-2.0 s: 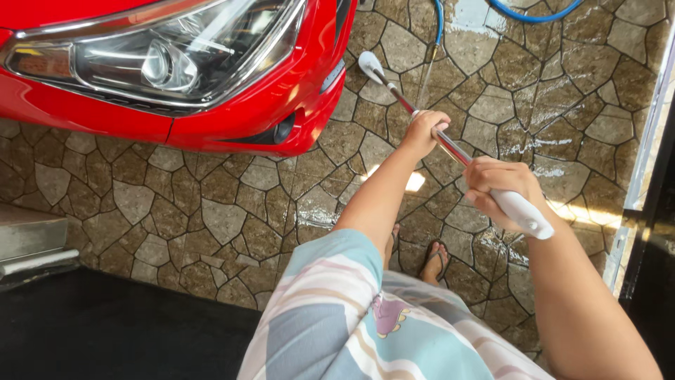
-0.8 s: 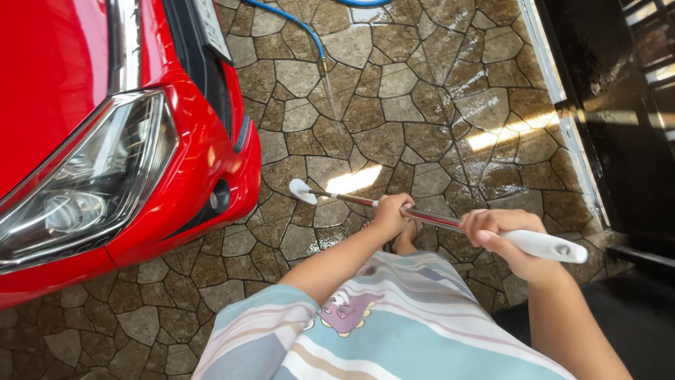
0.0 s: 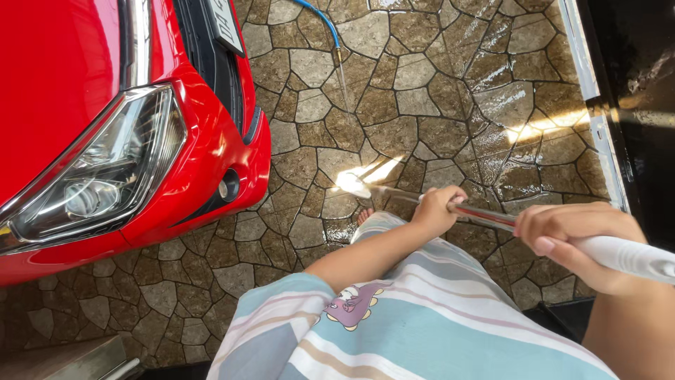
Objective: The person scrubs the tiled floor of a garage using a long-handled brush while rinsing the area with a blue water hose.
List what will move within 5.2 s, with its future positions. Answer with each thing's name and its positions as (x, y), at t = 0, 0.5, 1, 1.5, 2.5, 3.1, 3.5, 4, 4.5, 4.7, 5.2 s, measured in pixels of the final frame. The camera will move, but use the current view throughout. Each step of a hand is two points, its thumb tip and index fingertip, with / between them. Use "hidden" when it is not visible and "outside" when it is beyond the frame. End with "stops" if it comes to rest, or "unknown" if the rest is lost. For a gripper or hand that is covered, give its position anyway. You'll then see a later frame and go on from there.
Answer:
long-handled white scrub brush: (464, 210) (421, 188) (404, 153) (364, 171) (392, 129) (309, 132) (325, 167) (387, 133) (457, 199) (507, 186) (502, 220)
left hand: (458, 203)/(461, 199) (425, 191)/(428, 183) (422, 157)/(425, 150) (384, 177)/(385, 173) (414, 128)/(417, 124) (326, 128)/(327, 125) (345, 174)/(347, 164) (411, 135)/(413, 130) (464, 204)/(471, 199) (513, 196)/(514, 194) (490, 225)/(496, 223)
right hand: (540, 246)/(567, 265) (475, 217)/(490, 232) (422, 172)/(429, 196) (376, 177)/(398, 195) (378, 143)/(386, 159) (302, 156)/(312, 158) (324, 160)/(346, 158) (383, 166)/(396, 178) (499, 241)/(499, 264) (515, 231)/(519, 251) (587, 283)/(580, 308)

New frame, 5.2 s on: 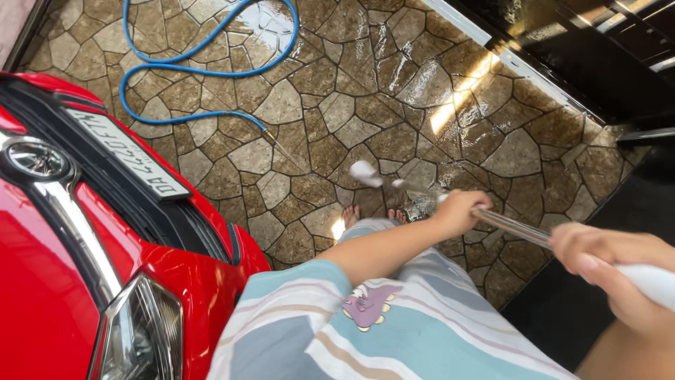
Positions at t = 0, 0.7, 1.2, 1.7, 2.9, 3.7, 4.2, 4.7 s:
long-handled white scrub brush: (485, 214) (406, 169) (402, 125) (438, 86) (572, 104) (574, 140) (405, 75) (256, 84)
left hand: (482, 210)/(486, 206) (408, 171)/(413, 165) (412, 136)/(415, 128) (444, 93)/(452, 84) (565, 121)/(551, 120) (553, 157)/(547, 156) (408, 95)/(400, 94) (272, 83)/(273, 80)
right hand: (584, 261)/(595, 285) (447, 178)/(462, 198) (414, 133)/(430, 150) (441, 87)/(454, 100) (611, 87)/(603, 109) (611, 145)/(610, 161) (473, 40)/(484, 64) (249, 88)/(252, 82)

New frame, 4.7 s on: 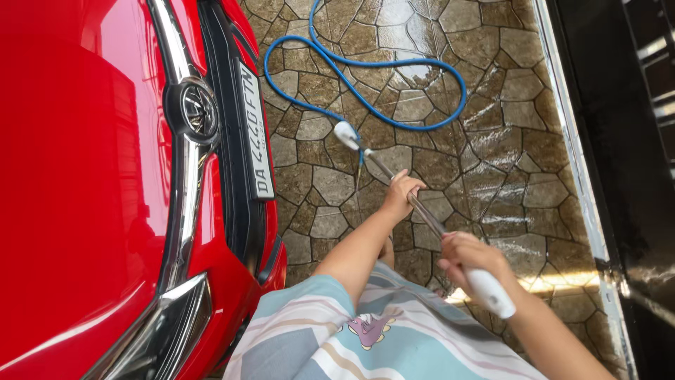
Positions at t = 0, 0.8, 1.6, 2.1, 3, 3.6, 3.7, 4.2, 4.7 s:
long-handled white scrub brush: (420, 207) (440, 76) (395, 32) outside (483, 43) (361, 166) (393, 176) (392, 211) (507, 234)
blue water hose: (340, 72) (371, 29) (350, 19) stops
left hand: (416, 185)/(421, 186) (439, 109)/(438, 76) (395, 59)/(402, 51) outside/(332, 1) (501, 67)/(482, 74) (381, 164)/(377, 165) (408, 171)/(402, 170) (401, 207)/(393, 207) (510, 228)/(499, 228)
right hand: (439, 259)/(449, 262) (458, 83)/(466, 97) (411, 9)/(423, 16) outside (508, 7)/(521, 22) (374, 196)/(384, 196) (391, 213)/(397, 212) (420, 253)/(436, 254) (527, 306)/(541, 309)

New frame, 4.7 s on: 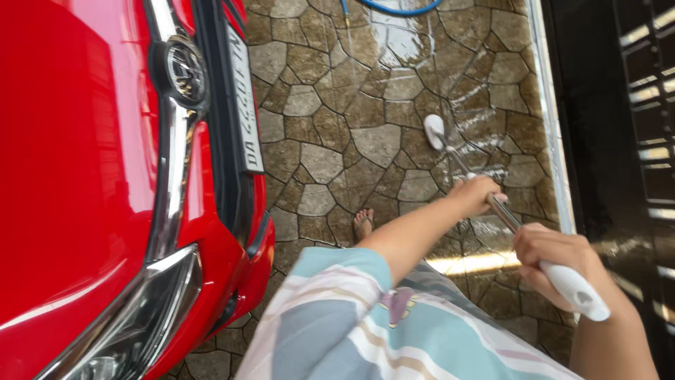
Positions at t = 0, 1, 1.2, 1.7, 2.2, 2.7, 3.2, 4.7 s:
long-handled white scrub brush: (499, 206) (453, 220) (385, 214) (328, 130) (392, 144) (440, 174) (556, 202) (493, 110)
left hand: (498, 203)/(487, 203) (452, 207)/(447, 207) (382, 202)/(381, 196) (331, 125)/(332, 117) (390, 138)/(392, 134) (423, 182)/(430, 177) (530, 214)/(539, 203) (490, 128)/(493, 128)
right hand: (523, 270)/(536, 272) (535, 287)/(549, 277) (424, 222)/(442, 226) (347, 159)/(361, 155) (422, 152)/(439, 154) (501, 175)/(516, 185) (638, 243)/(625, 261) (497, 110)/(504, 121)

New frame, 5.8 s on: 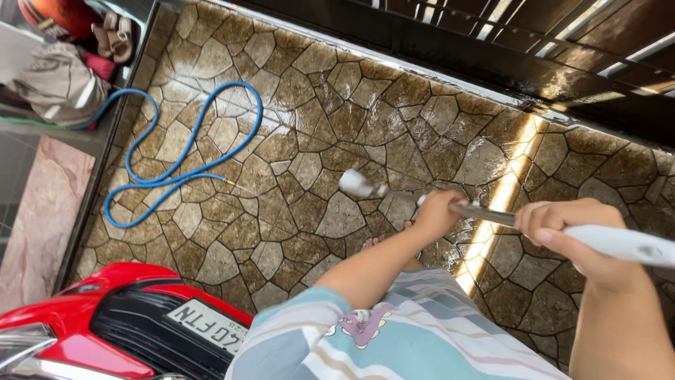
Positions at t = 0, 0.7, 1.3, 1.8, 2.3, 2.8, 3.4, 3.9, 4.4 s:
long-handled white scrub brush: (468, 211) (542, 191) (415, 112) (473, 137) (419, 125) (543, 210) (472, 207) (590, 266) (413, 190)
left hand: (459, 210)/(462, 201) (527, 196)/(514, 196) (413, 123)/(408, 117) (474, 146)/(481, 137) (418, 117)/(416, 124) (525, 210)/(536, 204) (451, 203)/(463, 199) (557, 255)/(568, 249) (399, 185)/(403, 177)
right hand: (532, 236)/(549, 251) (608, 237)/(616, 252) (448, 100)/(454, 111) (478, 149)/(479, 154) (426, 138)/(430, 139) (549, 229)/(551, 240) (526, 255)/(536, 265) (637, 327)/(655, 343) (457, 233)/(468, 237)

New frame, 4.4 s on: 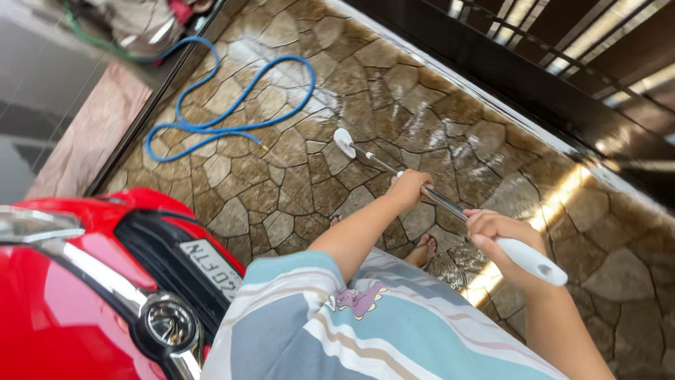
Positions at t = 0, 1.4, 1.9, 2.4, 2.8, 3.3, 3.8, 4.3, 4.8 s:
long-handled white scrub brush: (436, 197) (271, 132) (283, 96) (318, 22) (282, 13) (292, 1) (240, 9) (268, 10) (295, 13)
blue water hose: (224, 130) (224, 130) (205, 104) (195, 96) stops
left hand: (421, 194)/(427, 188) (306, 137)/(305, 123) (313, 104)/(307, 103) (343, 24)/(337, 40) (312, 35)/(309, 38) (329, 30)/(325, 30) (278, 35)/(274, 36) (305, 42)/(298, 42) (321, 53)/(321, 44)
right hand: (470, 241)/(479, 248) (235, 137)/(251, 139) (256, 89)/(264, 94) outside/(354, 3) outside outside outside outside outside

